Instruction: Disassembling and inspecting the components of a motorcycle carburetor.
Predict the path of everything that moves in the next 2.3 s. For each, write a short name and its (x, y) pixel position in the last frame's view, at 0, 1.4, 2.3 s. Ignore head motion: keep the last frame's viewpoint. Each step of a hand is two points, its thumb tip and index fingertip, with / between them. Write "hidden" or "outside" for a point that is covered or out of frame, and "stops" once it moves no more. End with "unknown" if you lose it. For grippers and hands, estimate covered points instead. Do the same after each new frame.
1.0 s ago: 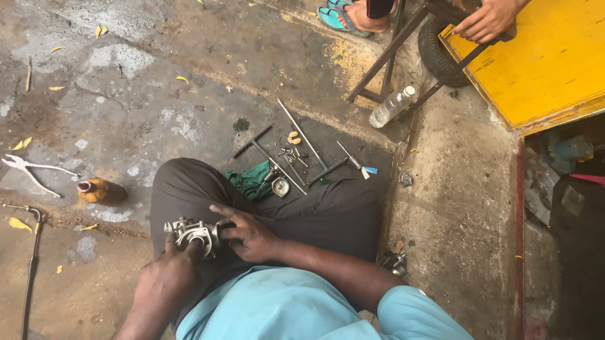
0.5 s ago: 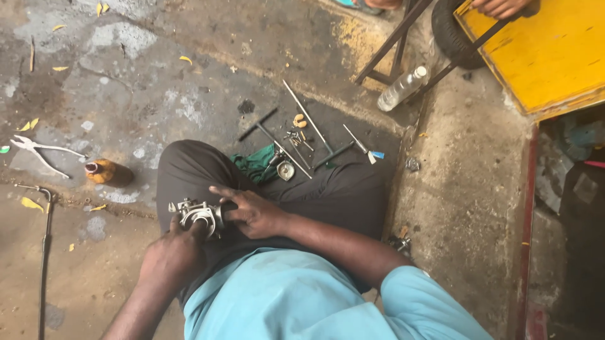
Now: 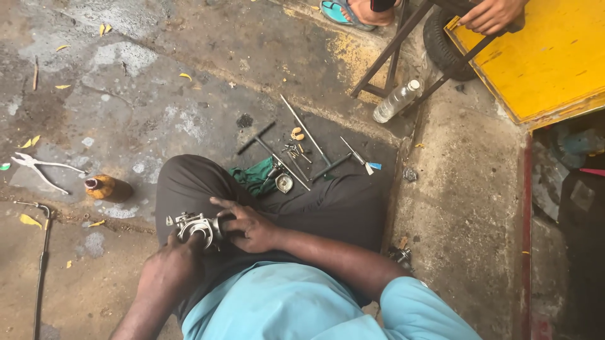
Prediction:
left hand: (197, 255)/(200, 244) (208, 260)/(198, 247) (196, 267)/(195, 238)

